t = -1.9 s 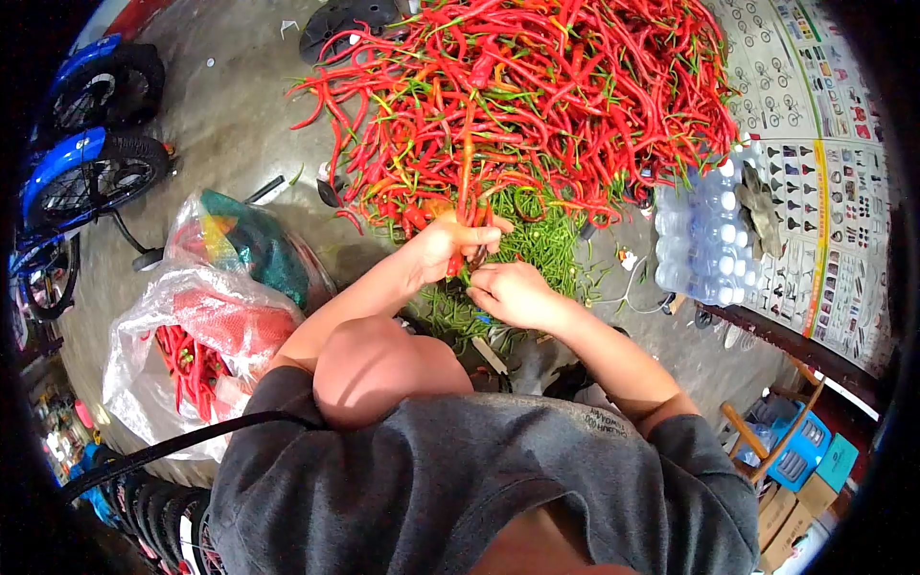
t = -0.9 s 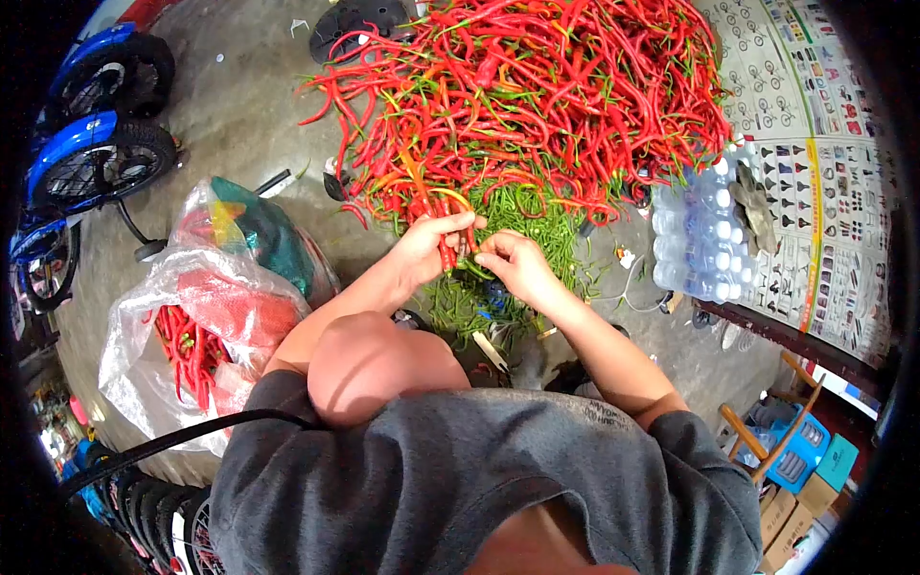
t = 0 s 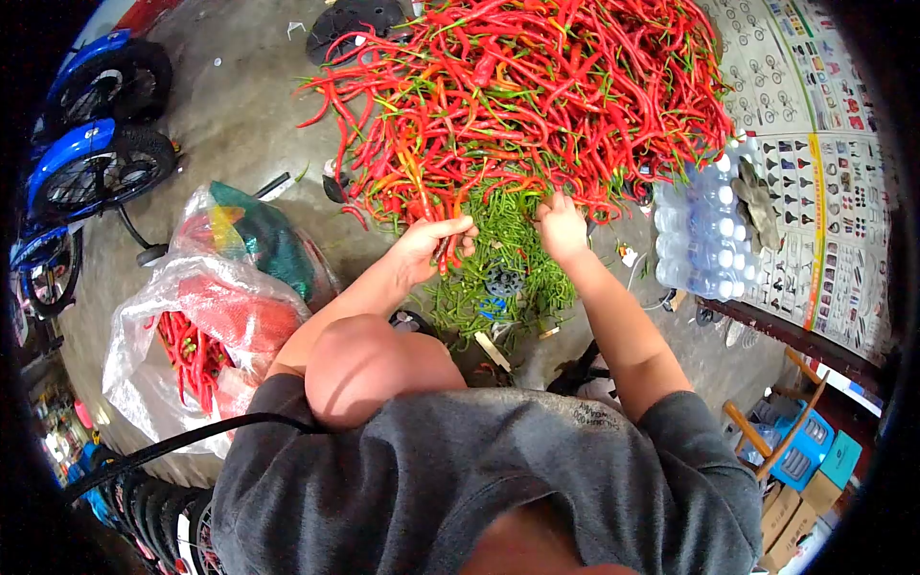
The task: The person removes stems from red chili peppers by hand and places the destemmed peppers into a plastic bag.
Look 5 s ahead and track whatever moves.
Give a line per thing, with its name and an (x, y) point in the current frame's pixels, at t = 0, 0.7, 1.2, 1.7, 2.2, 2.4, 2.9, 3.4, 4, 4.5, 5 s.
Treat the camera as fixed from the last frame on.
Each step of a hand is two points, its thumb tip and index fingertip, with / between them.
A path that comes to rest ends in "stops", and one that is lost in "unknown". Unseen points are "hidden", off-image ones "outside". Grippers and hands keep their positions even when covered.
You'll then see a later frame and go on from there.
bunch of red chili peppers: (440, 233) (446, 240) (464, 235) (456, 227) (437, 207) (431, 213) (443, 220) (445, 235) (401, 208) (411, 208) (422, 206)
curved green-orange chili pepper: (546, 201) (477, 217) (473, 211) (470, 204) (466, 196) (458, 198) (463, 200) (467, 216) (404, 167) (409, 167) (431, 178)
small red chili pepper: hidden hidden hidden hidden (532, 188) (531, 189) (463, 244) (455, 262) hidden hidden hidden
thin bent red chili pepper: hidden hidden hidden hidden hidden hidden hidden (517, 174) (508, 176) (503, 212) (449, 242)
left hand: (465, 220)/(469, 224) (471, 228)/(476, 234) (483, 251)/(489, 243) (472, 233)/(466, 224) (473, 219)/(463, 196) (466, 219)/(458, 210) (471, 219)/(470, 213) (472, 237)/(474, 231) (414, 184)/(420, 176) (421, 181)/(433, 172) (447, 199)/(445, 193)
right hand: (546, 223)/(546, 215) (482, 263)/(485, 251) (489, 283)/(482, 278) (483, 263)/(496, 259) (523, 214)/(534, 207) (535, 195)/(545, 190) (473, 250)/(475, 257) (480, 279)/(465, 279) (522, 203)/(517, 191) (500, 202)/(490, 203) (563, 212)/(565, 187)

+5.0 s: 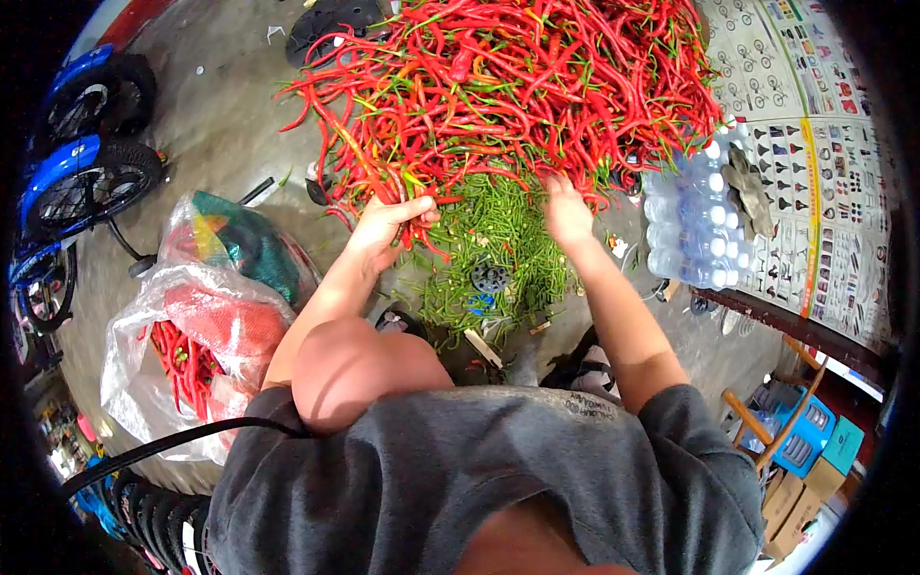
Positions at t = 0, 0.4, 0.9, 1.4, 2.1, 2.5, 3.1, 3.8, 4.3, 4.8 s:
bunch of red chili peppers: (401, 206) (395, 211) (450, 227) (432, 218) (438, 213) (438, 220) (442, 228) (434, 219) (441, 223) (444, 223)
curved green-orange chili pepper: (410, 177) (412, 173) (480, 210) (459, 190) (467, 205) (467, 215) (468, 230) (455, 214) stops
thin bent red chili pepper: (428, 241) (426, 240) (478, 256) (470, 254) (463, 261) (452, 275) (440, 282) (458, 274) (465, 277) (482, 273)
orange-red chili pepper: hidden (541, 196) (495, 179) (501, 172) (465, 198) (457, 208) (455, 218) hidden hidden hidden
curled red chili pepper: hidden (594, 242) (594, 242) (594, 242) (594, 242) (594, 242) (594, 242) (588, 241) (568, 220) (487, 237)
left hand: (426, 198)/(424, 191) (421, 194)/(418, 191) (484, 234)/(485, 214) (464, 217)/(464, 206) (472, 219)/(474, 200) (472, 232)/(468, 219) (469, 249)/(467, 241) (465, 237)/(465, 220) (472, 240)/(476, 225) (469, 231)/(468, 215)
right hand: (549, 205)/(550, 179) (544, 215)/(551, 198) (493, 175)/(493, 183) (519, 161)/(509, 174) (481, 212)/(481, 207) (494, 212)/(493, 219) (485, 224)/(482, 224) (585, 235)/(588, 234) (564, 230)/(566, 228) (502, 222)/(503, 218)

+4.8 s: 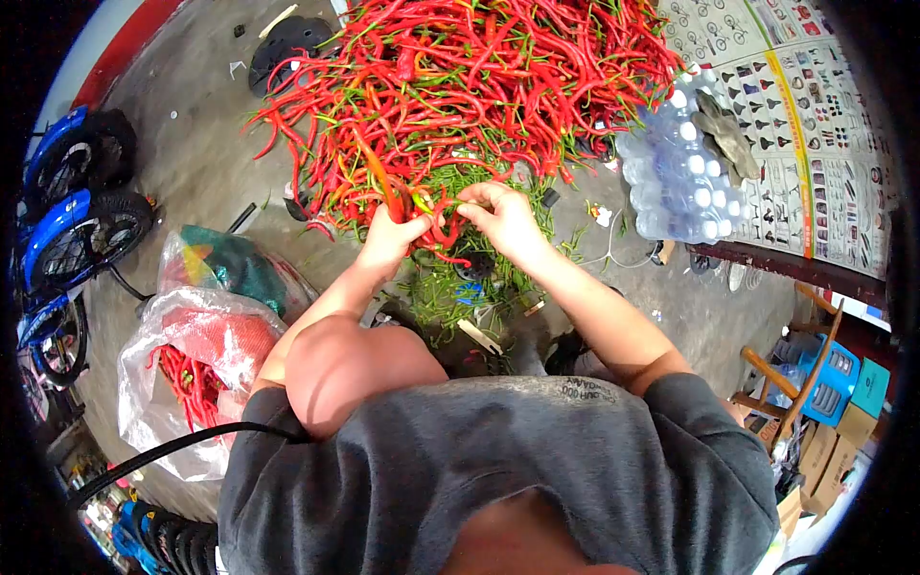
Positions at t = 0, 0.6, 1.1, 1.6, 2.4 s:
bunch of red chili peppers: (407, 216) (406, 228) (409, 221) (355, 199) (227, 252)
curved green-orange chili pepper: (420, 203) (417, 213) (422, 212) (361, 183) (230, 237)
thin bent red chili pepper: (448, 257) (431, 274) (437, 270) hidden hidden
curled red chili pepper: (447, 221) (445, 244) (455, 238) (409, 207) (288, 281)
slender red chili pepper: (486, 167) (486, 167) (461, 193) (412, 233) (284, 304)
left hand: (432, 219)/(430, 204) (431, 229)/(430, 217) (440, 228)/(443, 208) (387, 200)/(380, 183) (271, 251)/(249, 225)
right hand: (463, 205)/(465, 201) (490, 191)/(489, 184) (490, 185)/(492, 179) (431, 208)/(434, 202) (425, 190)/(411, 214)

